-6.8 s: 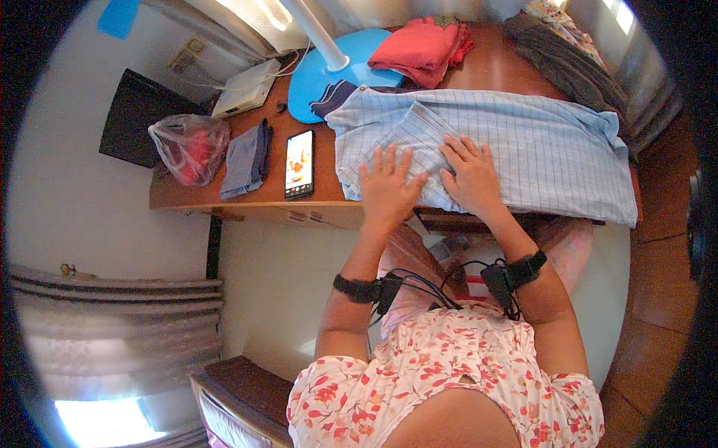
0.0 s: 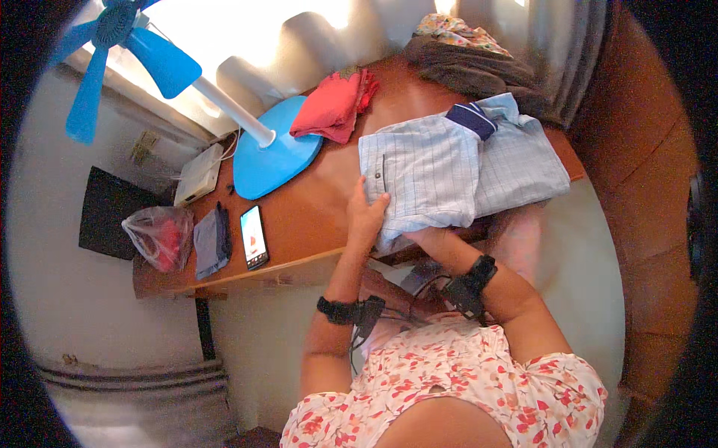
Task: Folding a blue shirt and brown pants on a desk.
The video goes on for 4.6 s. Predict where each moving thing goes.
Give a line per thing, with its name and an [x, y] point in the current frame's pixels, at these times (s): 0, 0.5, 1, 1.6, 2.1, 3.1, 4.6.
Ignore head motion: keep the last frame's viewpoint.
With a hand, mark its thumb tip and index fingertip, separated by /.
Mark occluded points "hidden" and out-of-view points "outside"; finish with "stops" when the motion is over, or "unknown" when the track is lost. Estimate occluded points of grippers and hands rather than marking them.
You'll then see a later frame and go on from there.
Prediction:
light blue checked shirt with navy collar: [462, 170] [456, 172] [404, 203] [402, 200] [405, 200] [420, 189] [414, 191]
left hand: [384, 195]/[367, 176] [372, 199]/[352, 177] [313, 228]/[302, 203] [388, 205]/[375, 179] [402, 202]/[387, 176] [420, 183]/[402, 163] [408, 183]/[393, 164]

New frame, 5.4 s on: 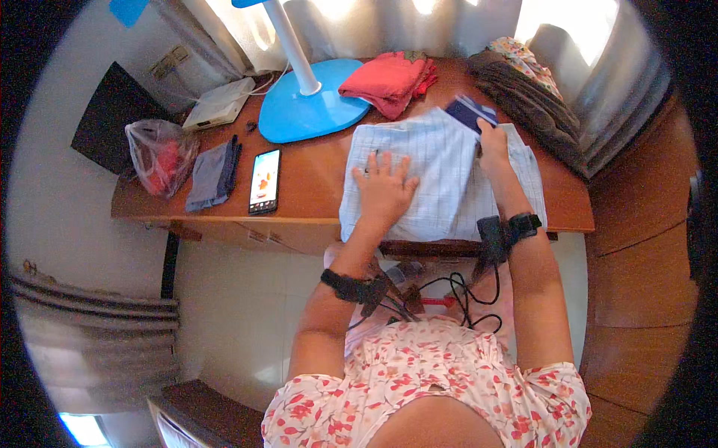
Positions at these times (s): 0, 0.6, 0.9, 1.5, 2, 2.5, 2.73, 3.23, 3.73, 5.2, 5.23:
light blue checked shirt with navy collar: [443, 179] [452, 182] [454, 184] [451, 186] [452, 186] [452, 187] [453, 186] [452, 187] [450, 185] [428, 185] [423, 183]
left hand: [412, 180]/[402, 158] [428, 188]/[415, 164] [422, 187]/[410, 163] [415, 165]/[410, 141] [389, 184]/[376, 159] [440, 212]/[430, 178] [432, 216]/[423, 183] unknown
right hand: [476, 118]/[472, 120] [488, 123]/[502, 124] [439, 148]/[457, 121] [426, 173]/[444, 145] [430, 174]/[450, 147] unknown

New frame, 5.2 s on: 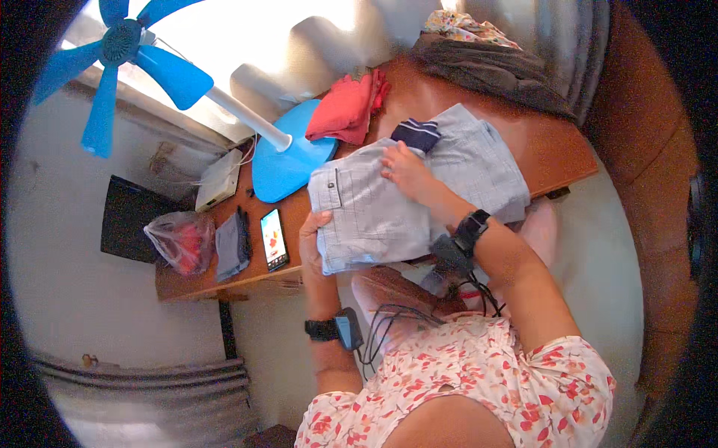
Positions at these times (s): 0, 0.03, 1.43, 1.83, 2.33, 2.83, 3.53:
light blue checked shirt with navy collar: [415, 190] [409, 190] [424, 185] [427, 195] [431, 192] [434, 191] [409, 178]
left hand: [329, 215]/[340, 191] [326, 214]/[337, 189] [454, 177]/[444, 144] [411, 170]/[413, 160] [399, 190]/[378, 163] [399, 159]/[382, 139] [368, 217]/[363, 229]
right hand: [384, 148]/[389, 141] [380, 148]/[384, 142] [408, 255]/[394, 251] [410, 302]/[403, 299] [410, 259]/[399, 230] [400, 261]/[388, 257] [474, 185]/[477, 189]

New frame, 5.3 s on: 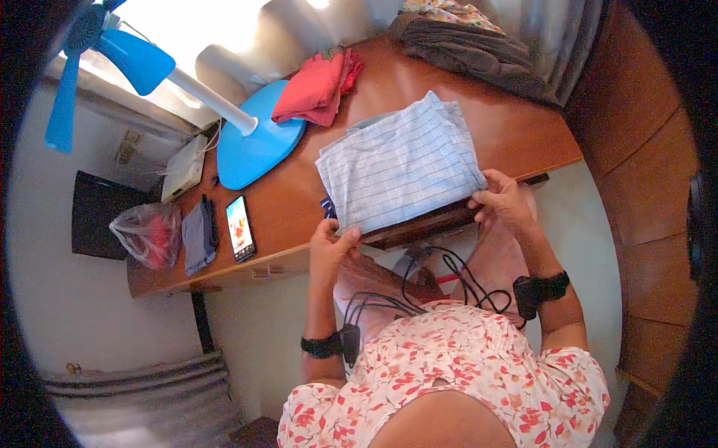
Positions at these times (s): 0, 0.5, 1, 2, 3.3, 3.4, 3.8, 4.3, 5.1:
light blue checked shirt with navy collar: [402, 166] [407, 169] [409, 168] [405, 169] [410, 154] [408, 156] [405, 168] [402, 182] [413, 181]
left hand: [350, 224]/[349, 227] [348, 221]/[354, 236] [350, 223]/[353, 239] [339, 173]/[331, 161] [402, 165]/[385, 139] [402, 168]/[385, 141] [405, 188]/[378, 161] [401, 182]/[367, 154] [388, 172]/[361, 147]
right hand: [475, 191]/[470, 184] [485, 182]/[484, 186] [489, 152]/[488, 144] [432, 128]/[431, 118] [423, 148]/[434, 119] [424, 145]/[436, 115] [422, 162]/[431, 128] [412, 160]/[411, 119] [409, 143]/[431, 104]

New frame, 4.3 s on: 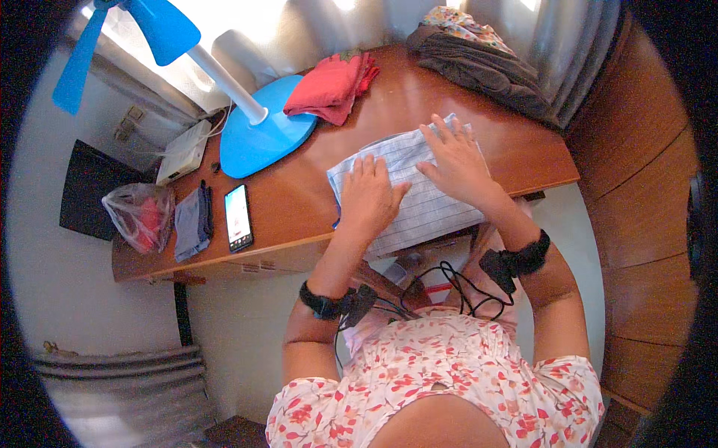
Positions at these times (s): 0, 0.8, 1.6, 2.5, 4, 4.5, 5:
left hand: [410, 188]/[379, 157] [397, 177]/[373, 150] [419, 192]/[403, 163] [420, 190]/[401, 161] [405, 202]/[378, 175] [426, 201]/[402, 174] [424, 209]/[405, 175]
right hand: [422, 168]/[426, 128] [420, 151]/[445, 116] [427, 143]/[467, 118] [431, 162]/[443, 126] [440, 162]/[455, 127] [452, 162]/[465, 128] unknown

